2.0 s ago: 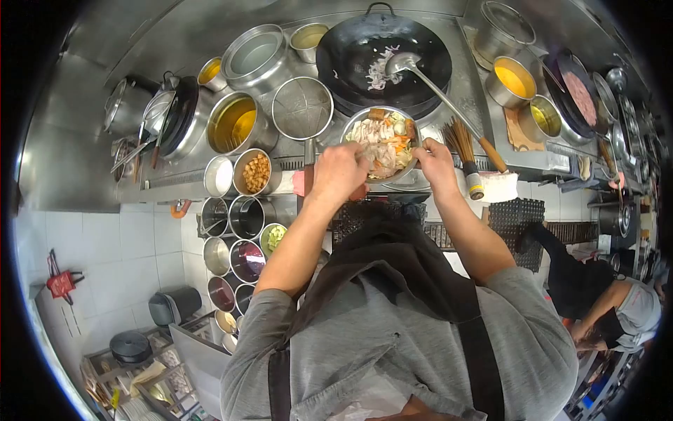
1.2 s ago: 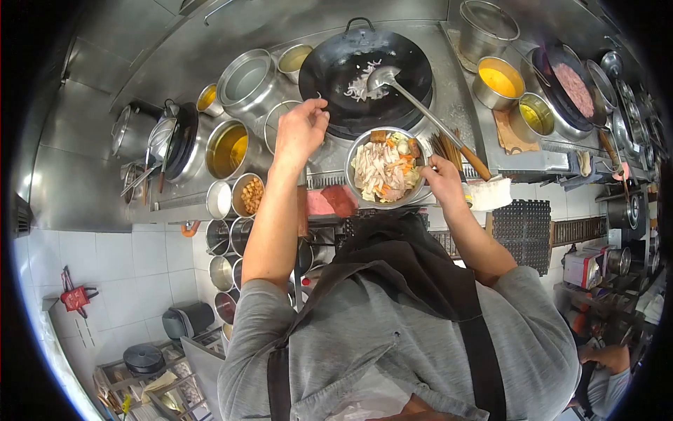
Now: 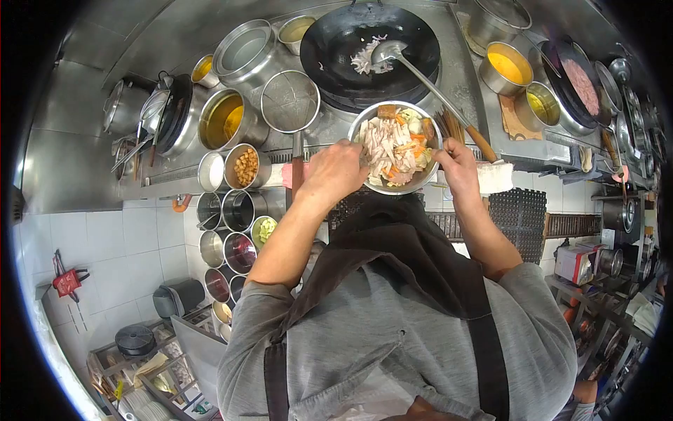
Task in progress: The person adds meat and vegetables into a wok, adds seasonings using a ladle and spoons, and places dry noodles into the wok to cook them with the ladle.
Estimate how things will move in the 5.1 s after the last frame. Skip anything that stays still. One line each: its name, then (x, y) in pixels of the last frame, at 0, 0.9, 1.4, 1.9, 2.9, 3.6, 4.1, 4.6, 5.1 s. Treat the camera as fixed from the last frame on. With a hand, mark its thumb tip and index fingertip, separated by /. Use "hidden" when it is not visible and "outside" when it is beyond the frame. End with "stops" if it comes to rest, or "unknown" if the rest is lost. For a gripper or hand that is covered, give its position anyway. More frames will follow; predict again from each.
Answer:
small steel bowl: (395, 147) (396, 142) (398, 142) (401, 141) (369, 152) (307, 179) (299, 161) (330, 146) (320, 145)
long steel ladle with wooden handle: (433, 89) (433, 89) (433, 89) (433, 89) (433, 89) (417, 77) (396, 89) (404, 77) (428, 94)
pile of pale sliced meat: (386, 143) (387, 139) (389, 139) (392, 136) (361, 150) (308, 180) (303, 161) (331, 151) (317, 153)
left hand: (360, 166)/(357, 154) (374, 165)/(366, 158) (366, 149)/(363, 148) (362, 140)/(363, 136) (338, 161)/(330, 158) (293, 204)/(284, 205) (282, 186)/(277, 180) (311, 169)/(303, 168) (305, 168)/(298, 164)
right hand: (436, 152)/(444, 160) (433, 149)/(440, 157) (432, 153)/(434, 158) (437, 151)/(439, 157) (429, 132)/(436, 128) (444, 124)/(441, 104) (439, 130)/(431, 108) (421, 117)/(421, 106) (481, 147)/(472, 123)

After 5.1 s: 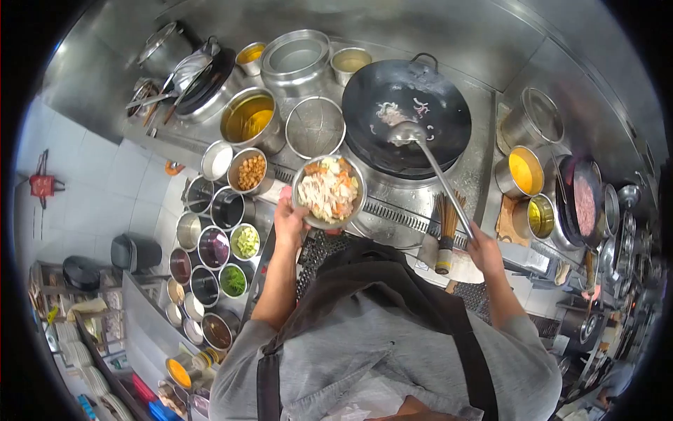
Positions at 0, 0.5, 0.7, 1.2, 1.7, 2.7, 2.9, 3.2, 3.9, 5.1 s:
small steel bowl: (329, 192) (374, 117) (393, 115) (394, 106) (383, 92) (384, 84) (382, 87) (389, 87) (394, 89) (364, 86)
long steel ladle with wooden handle: (442, 179) (465, 157) (457, 149) (466, 153) (474, 154) (460, 152) (466, 155) (452, 144) (449, 155) (453, 188)
pile of pale sliced meat: (323, 194) (368, 119) (388, 116) (403, 118) (401, 133) (401, 133) (401, 133) (401, 133) (401, 133) (398, 124)
left hand: (308, 207)/(303, 201) (353, 123)/(345, 125) (374, 117)/(365, 119) (374, 114)/(369, 114) (364, 103)/(358, 104) (367, 97)/(360, 98) (366, 100)/(359, 100) (373, 101)/(365, 101) (376, 102)/(369, 102) (353, 103)/(346, 102)
right hand: (469, 244)/(470, 221) (487, 240)/(492, 215) (488, 230)/(492, 204) (495, 236)/(498, 211) (500, 238)/(504, 212) (480, 239)/(486, 213) (485, 250)/(492, 224) (473, 234)/(480, 206) (471, 242)/(476, 213) (478, 267)/(484, 241)

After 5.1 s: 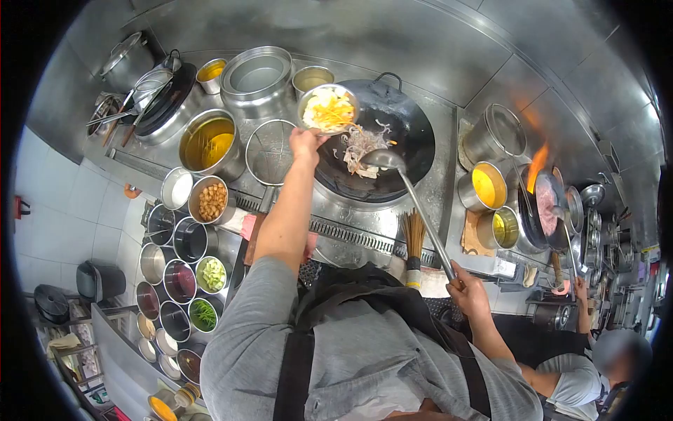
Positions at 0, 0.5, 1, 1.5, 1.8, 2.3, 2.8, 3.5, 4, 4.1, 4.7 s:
small steel bowl: (328, 109) (267, 168) (271, 161) stops
long steel ladle with wooden handle: (421, 214) (422, 171) (401, 209) (416, 170) (407, 174) (377, 166) (212, 299) (204, 309) (200, 306) (204, 303) (378, 189)
squeeze bottle with yellow band: (187, 395) (187, 395) (187, 395) (187, 395) (187, 395) (187, 395) (187, 396) (186, 399) (163, 406) (160, 388) (274, 207)
pile of pale sliced meat: (363, 151) (363, 132) (351, 145) (366, 135) (363, 143) stops
left hand: (317, 129)/(310, 128) (257, 185)/(251, 186) (256, 210)/(253, 205) (298, 317)/(296, 319) (289, 347)/(294, 351) (256, 349)/(253, 349) (188, 389)/(184, 401) (187, 394)/(182, 403) (168, 407)/(152, 403) (164, 391)/(147, 382) (286, 211)/(270, 181)
right hand: (450, 288)/(454, 263) (426, 219)/(432, 199) (433, 267)/(433, 245) (423, 207)/(425, 188) (436, 216)/(433, 197) (397, 231)/(399, 205) (254, 329)/(245, 309) (238, 333)/(230, 312) (236, 330)/(230, 314) (243, 327)/(234, 312) (390, 241)/(386, 219)

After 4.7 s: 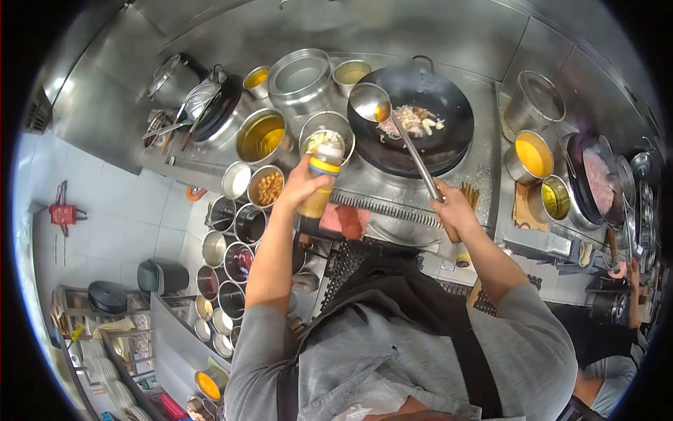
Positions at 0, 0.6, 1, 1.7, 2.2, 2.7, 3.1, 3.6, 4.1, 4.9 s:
long steel ladle with wooden handle: (414, 156) (437, 149) (431, 147) (400, 163) (266, 245) (266, 254) (261, 259) (255, 249) (291, 220) (424, 165)
squeeze bottle with yellow band: (321, 179) (370, 132) (350, 150) (269, 257) (208, 361) (229, 370) (239, 372) stops
left hand: (330, 179)/(316, 157) (370, 138)/(362, 124) (361, 147)/(344, 129) (278, 265)/(253, 241) (210, 355)/(196, 364) (230, 362)/(222, 375) (242, 365)/(234, 376) (275, 366)/(271, 367) (316, 337)/(315, 336) (304, 317)/(306, 314)
right hand: (430, 204)/(427, 185) (450, 192)/(447, 177) (444, 190)/(445, 174) (410, 210)/(415, 190) (300, 275)/(292, 254) (293, 281)/(290, 259) (285, 282)/(283, 266) (287, 276)/(282, 260) (327, 251)/(321, 234) (423, 205)/(432, 185)

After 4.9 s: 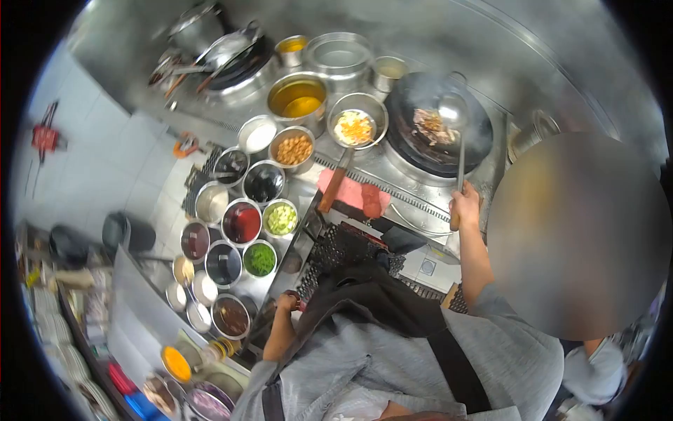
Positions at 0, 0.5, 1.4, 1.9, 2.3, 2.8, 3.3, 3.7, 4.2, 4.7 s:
long steel ladle with wooden handle: (462, 160) (301, 207) (253, 276) (253, 273) (256, 272) (269, 273) (443, 175) (481, 163) (443, 225) (347, 272)
left hand: (297, 295)/(299, 292) (291, 331)/(293, 332) (306, 341)/(307, 341) (302, 342)/(305, 342) (302, 347)/(305, 346) (331, 357)/(331, 355) (335, 355)/(338, 353) (336, 345)/(335, 342) (318, 383)/(309, 380) (315, 394)/(300, 393)
right hand: (454, 194)/(463, 179) (355, 251)/(348, 234) (292, 290)/(281, 272) (297, 293)/(286, 272) (301, 291)/(288, 270) (311, 289)/(297, 272) (465, 220)/(460, 195) (486, 198)/(489, 179) (480, 272)/(471, 254) (374, 283)/(373, 281)

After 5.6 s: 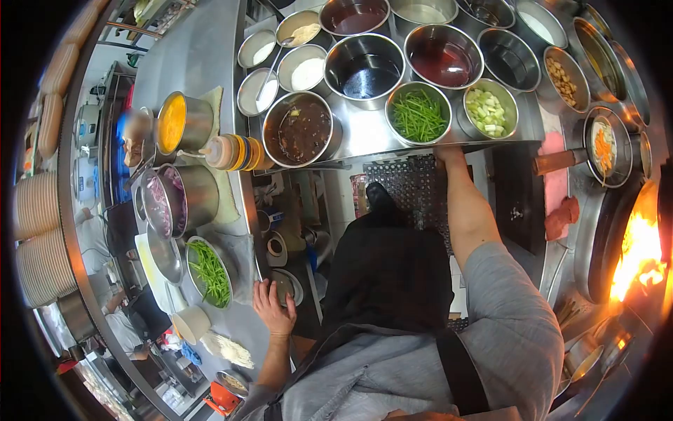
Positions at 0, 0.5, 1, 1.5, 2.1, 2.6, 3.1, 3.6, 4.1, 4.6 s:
long steel ladle with wooden handle: (463, 191) (450, 164) (475, 214) (524, 342) hidden (635, 328) (615, 328) (644, 282) hidden (594, 66)
left hand: (287, 295)/(273, 282) (289, 298)/(275, 283) (289, 302)/(273, 287) (292, 307)/(278, 293) (400, 266)/(401, 245) (427, 219)/(422, 211) (441, 232)/(442, 224) outside outside outside
right hand: (437, 142)/(437, 142) (452, 170)/(449, 173) (486, 249)/(486, 229) (530, 385)/(523, 363) unknown

